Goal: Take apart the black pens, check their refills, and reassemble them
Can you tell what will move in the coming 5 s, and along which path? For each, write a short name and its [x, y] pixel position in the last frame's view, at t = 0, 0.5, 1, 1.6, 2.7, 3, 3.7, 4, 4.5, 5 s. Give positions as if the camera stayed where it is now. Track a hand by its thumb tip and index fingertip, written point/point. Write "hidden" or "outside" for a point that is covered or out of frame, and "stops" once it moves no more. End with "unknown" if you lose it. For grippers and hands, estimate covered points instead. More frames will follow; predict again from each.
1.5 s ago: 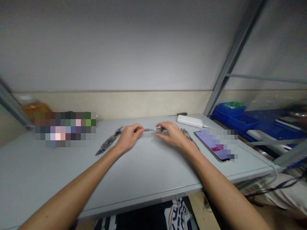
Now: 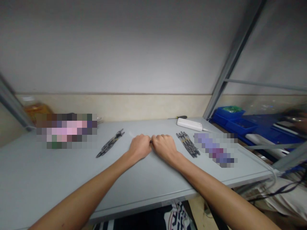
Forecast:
black pen: [151, 141] [151, 137] [151, 132] [152, 130] [153, 127] [153, 128] [152, 128] [152, 126] [153, 123] [152, 121]
left hand: [148, 143]/[147, 145] [147, 137]/[150, 140] [147, 133]/[148, 132] [143, 129]/[141, 127] [142, 128]/[138, 128] [142, 127]/[138, 129] [141, 124]/[138, 131] [140, 124]/[137, 129] [137, 123]/[133, 126] [135, 123]/[132, 125]
right hand: [154, 141]/[155, 142] [155, 138]/[156, 139] [154, 135]/[155, 135] [161, 128]/[163, 136] [162, 128]/[163, 122] [162, 127]/[164, 128] [162, 128]/[163, 126] [163, 127]/[164, 125] [168, 123]/[170, 120] [169, 122]/[170, 120]

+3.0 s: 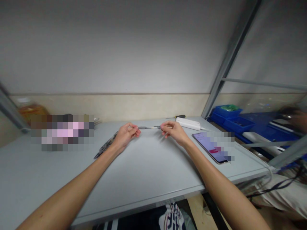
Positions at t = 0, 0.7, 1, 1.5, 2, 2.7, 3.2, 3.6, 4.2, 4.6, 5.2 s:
black pen: [151, 128] [149, 128] [150, 126] [150, 123] [150, 121] [151, 123] [151, 128] [151, 128] [150, 127] [150, 128] [151, 131]
left hand: [140, 127]/[136, 129] [139, 124]/[136, 131] [138, 124]/[134, 129] [135, 123]/[131, 126] [133, 123]/[130, 125] [135, 124]/[132, 126] [140, 128]/[136, 131] [141, 128]/[137, 130] [140, 128]/[136, 129] [140, 128]/[136, 130] [141, 130]/[136, 132]
right hand: [160, 127]/[162, 128] [160, 128]/[161, 126] [161, 127]/[162, 125] [166, 123]/[168, 120] [167, 122]/[168, 119] [166, 123]/[166, 120] [160, 128]/[161, 126] [162, 122]/[158, 124] [159, 128]/[158, 125] [159, 127]/[158, 126] [159, 127]/[162, 137]

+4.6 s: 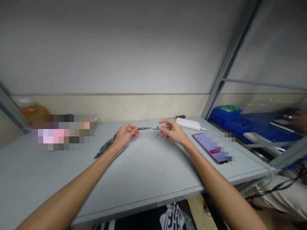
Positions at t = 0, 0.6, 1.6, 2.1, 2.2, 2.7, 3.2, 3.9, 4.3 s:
black pen: [150, 128] [151, 131] [150, 133] [152, 134] [152, 135] [152, 134] [152, 135] [156, 131] [157, 133]
left hand: [140, 128]/[136, 130] [141, 131]/[137, 133] [142, 131]/[138, 134] [145, 135]/[141, 143] [144, 135]/[140, 142] [143, 135]/[142, 141] [143, 135]/[143, 141] [152, 140]/[150, 144] [155, 143]/[152, 146]
right hand: [159, 128]/[158, 127] [159, 127]/[163, 137] [157, 132]/[160, 138] [156, 133]/[158, 136] [156, 134]/[158, 138] [157, 134]/[161, 139] [158, 135]/[160, 139] [161, 124]/[159, 125] [161, 120]/[157, 124]

